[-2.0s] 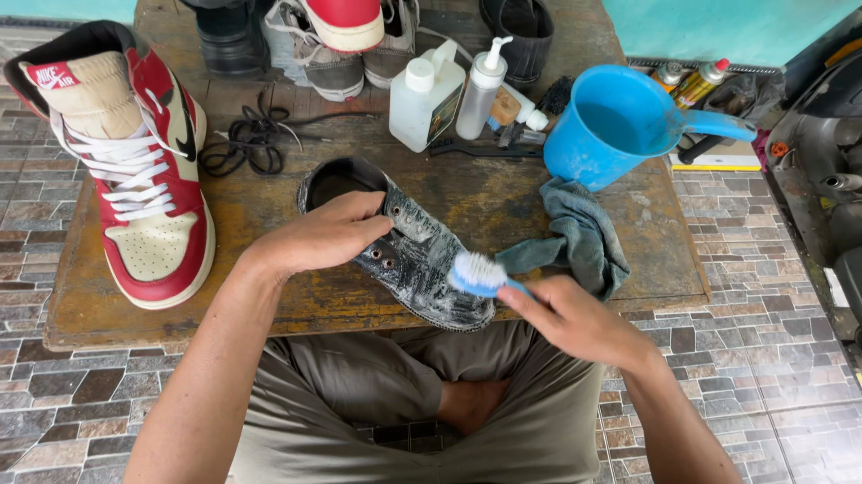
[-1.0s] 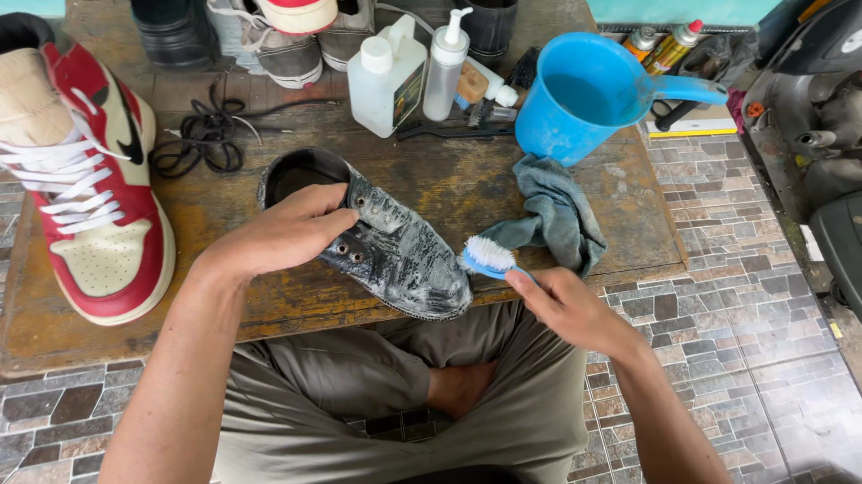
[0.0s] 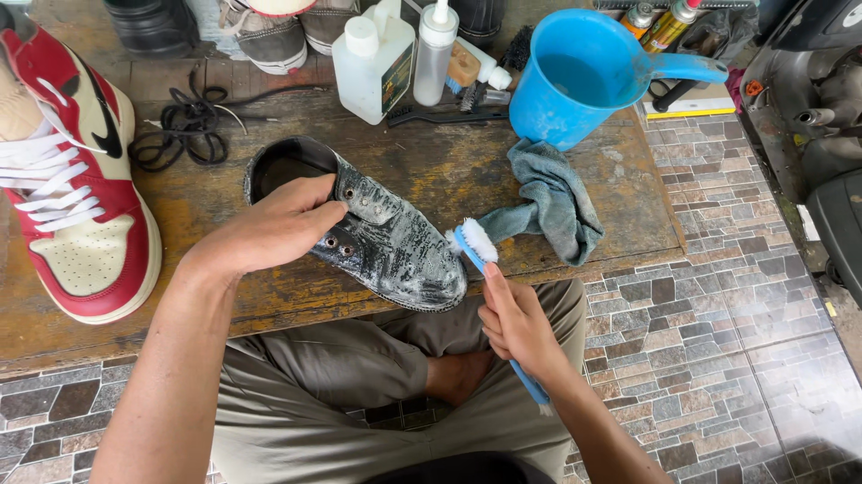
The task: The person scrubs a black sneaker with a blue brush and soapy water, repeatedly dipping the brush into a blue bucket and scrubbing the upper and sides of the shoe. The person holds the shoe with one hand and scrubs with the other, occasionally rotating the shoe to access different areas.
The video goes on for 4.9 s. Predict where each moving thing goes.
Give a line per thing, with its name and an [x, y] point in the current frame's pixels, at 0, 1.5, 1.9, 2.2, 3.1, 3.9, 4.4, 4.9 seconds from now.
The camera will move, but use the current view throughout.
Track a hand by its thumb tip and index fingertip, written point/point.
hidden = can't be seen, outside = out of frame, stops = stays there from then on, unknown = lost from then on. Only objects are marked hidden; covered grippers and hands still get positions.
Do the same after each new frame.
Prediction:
black soapy shoe: [358, 227] [381, 204] [392, 200] stops
blue brush with white bristles: [501, 307] [491, 248] [463, 249] [460, 249] [479, 243] [457, 262] [464, 257] [475, 229]
left hand: [343, 204]/[330, 221] [364, 240]/[390, 208] [381, 227]/[400, 193] [383, 227]/[404, 190] [379, 217]/[396, 210] [378, 200]/[394, 210] stops
right hand: [493, 272]/[511, 315] [472, 245]/[487, 275] [446, 221]/[462, 256] [438, 233]/[463, 275] [466, 227]/[475, 278] [448, 243]/[451, 290] [455, 235]/[459, 288] [455, 211]/[467, 258]

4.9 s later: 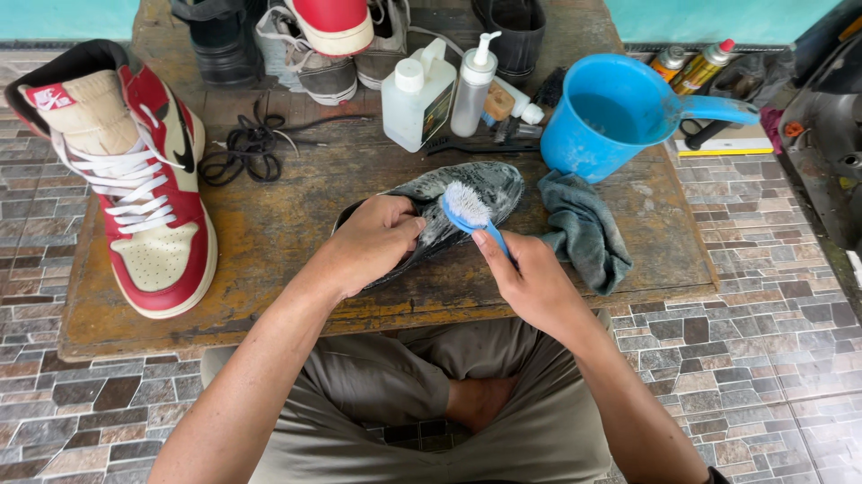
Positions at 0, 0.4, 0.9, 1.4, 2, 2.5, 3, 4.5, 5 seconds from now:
black soapy shoe: [427, 218] [428, 217] [429, 216] [439, 211] [435, 208] [429, 209] [423, 206] [415, 205] [414, 204]
blue brush with white bristles: [504, 250] [517, 243] [532, 257] [547, 260] [479, 264] [476, 267] [474, 260] [454, 254] [464, 252]
left hand: [412, 221]/[425, 228] [412, 225]/[428, 231] [396, 231]/[406, 229] [399, 262]/[388, 274] [392, 242]/[397, 248] [380, 234]/[386, 242] [373, 226]/[381, 238] [354, 239]/[372, 239] [350, 233]/[371, 232]
right hand: [485, 232]/[495, 277] [496, 229]/[514, 277] [516, 239]/[528, 288] [533, 251]/[545, 290] [455, 254]/[472, 283] [452, 255]/[477, 291] [464, 240]/[474, 277] [434, 236]/[448, 278] [448, 233]/[457, 276]

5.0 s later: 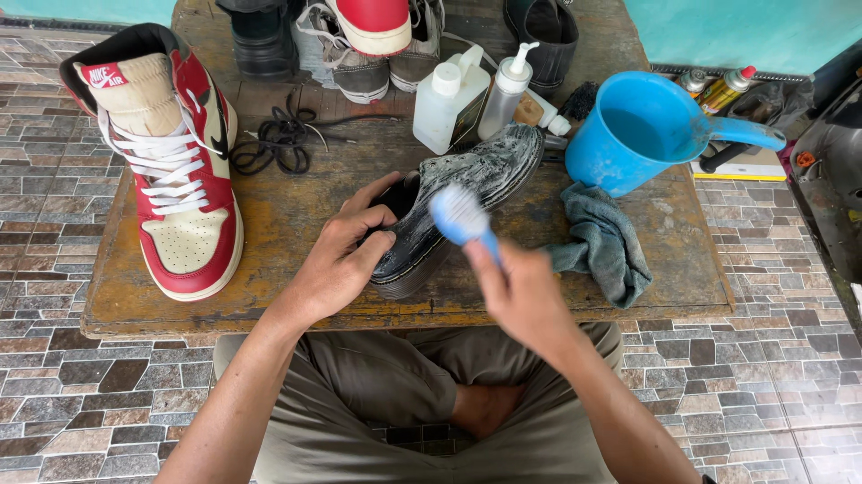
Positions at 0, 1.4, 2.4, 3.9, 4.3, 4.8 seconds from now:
blue brush with white bristles: [494, 255] [525, 242] [491, 287] [465, 301] [504, 260] [489, 288]
right hand: [480, 235]/[486, 279] [501, 235]/[513, 274] [475, 270]/[497, 314] [444, 294]/[467, 325] [474, 265]/[494, 305] [469, 277]/[496, 322]

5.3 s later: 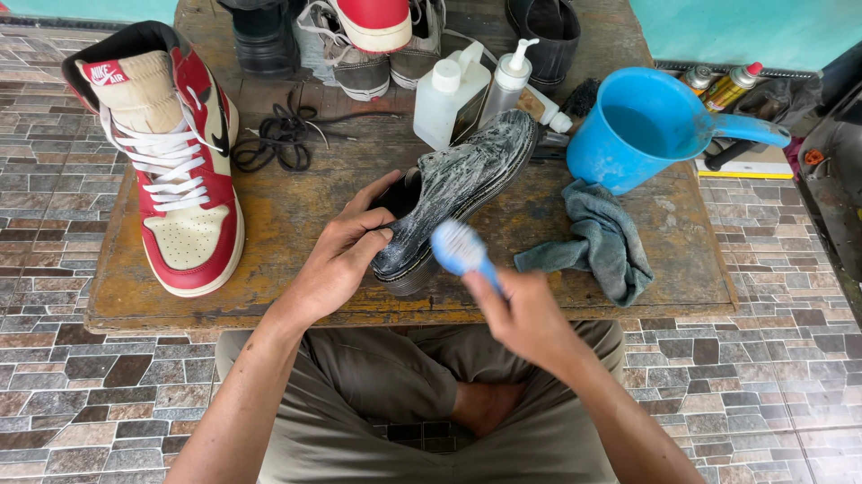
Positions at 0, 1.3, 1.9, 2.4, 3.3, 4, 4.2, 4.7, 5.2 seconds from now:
black soapy shoe: [450, 196] [444, 196] [445, 193] [443, 196] [342, 235] [400, 193] [411, 199] [421, 195] [425, 191]
blue brush with white bristles: [493, 284] [504, 258] [476, 291] [461, 300] [520, 294] [585, 263] [596, 265] [551, 324] [530, 313]
left hand: [385, 230]/[405, 245] [379, 227]/[403, 240] [380, 225]/[402, 237] [378, 228]/[400, 240] [306, 275]/[317, 272] [465, 245]/[465, 252] [455, 255]/[447, 253] [481, 250]/[448, 270] [480, 243]/[460, 263]
right hand: [475, 269]/[500, 311] [474, 254]/[488, 295] [463, 275]/[487, 322] [439, 294]/[468, 331] [491, 293]/[514, 317] [582, 262]/[566, 257] [591, 260]/[571, 259] [541, 303]/[546, 343] [526, 289]/[528, 330]

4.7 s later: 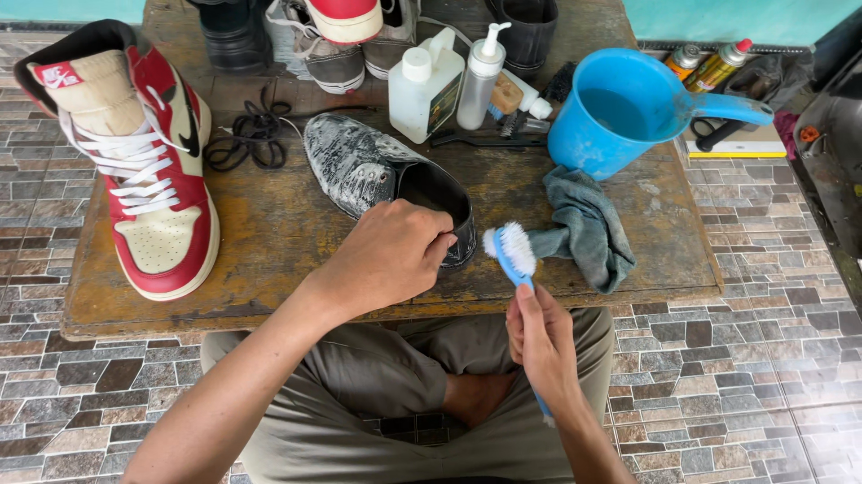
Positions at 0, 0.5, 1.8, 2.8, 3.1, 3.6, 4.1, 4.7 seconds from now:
blue brush with white bristles: [527, 312] [505, 302] [714, 111] [743, 131] [639, 187] [491, 289] [488, 295] [475, 300]
left hand: [453, 240]/[418, 261] [450, 233]/[430, 253] [482, 203]/[469, 223] [460, 201]/[446, 216] [446, 197]/[465, 205] [449, 194]/[472, 201] [448, 192]/[470, 185] [449, 190]/[471, 185]
right hand: [516, 291]/[522, 331] [499, 278]/[503, 318] [641, 88]/[657, 69] [667, 110]/[688, 93] [627, 169]/[616, 195] [496, 247]/[474, 278] [493, 249]/[470, 285] [479, 258]/[449, 288]

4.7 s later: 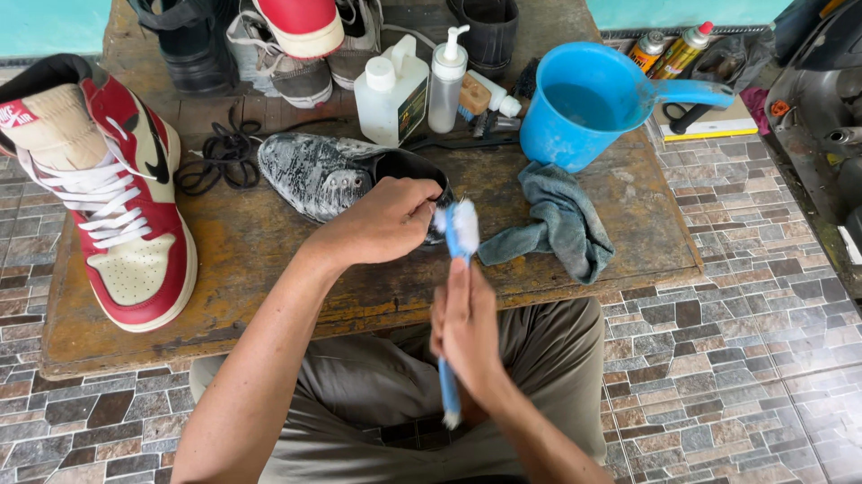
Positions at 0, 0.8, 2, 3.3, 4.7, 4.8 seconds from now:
black soapy shoe: [353, 186] [365, 197] [366, 199] [358, 223] [379, 220] [377, 215]
blue brush with white bristles: [455, 307] [470, 304] [474, 301] [516, 330] [520, 291] [529, 275]
left hand: [421, 199]/[444, 191] [408, 250]/[433, 213] [413, 257]/[426, 232] [451, 205]/[448, 203] [448, 189]/[463, 204] [451, 182]/[462, 196]
right hand: [455, 264]/[429, 297] [471, 251]/[462, 296] [470, 242]/[473, 283] [523, 278]/[510, 314] [519, 265]/[509, 316] [528, 252]/[514, 300]

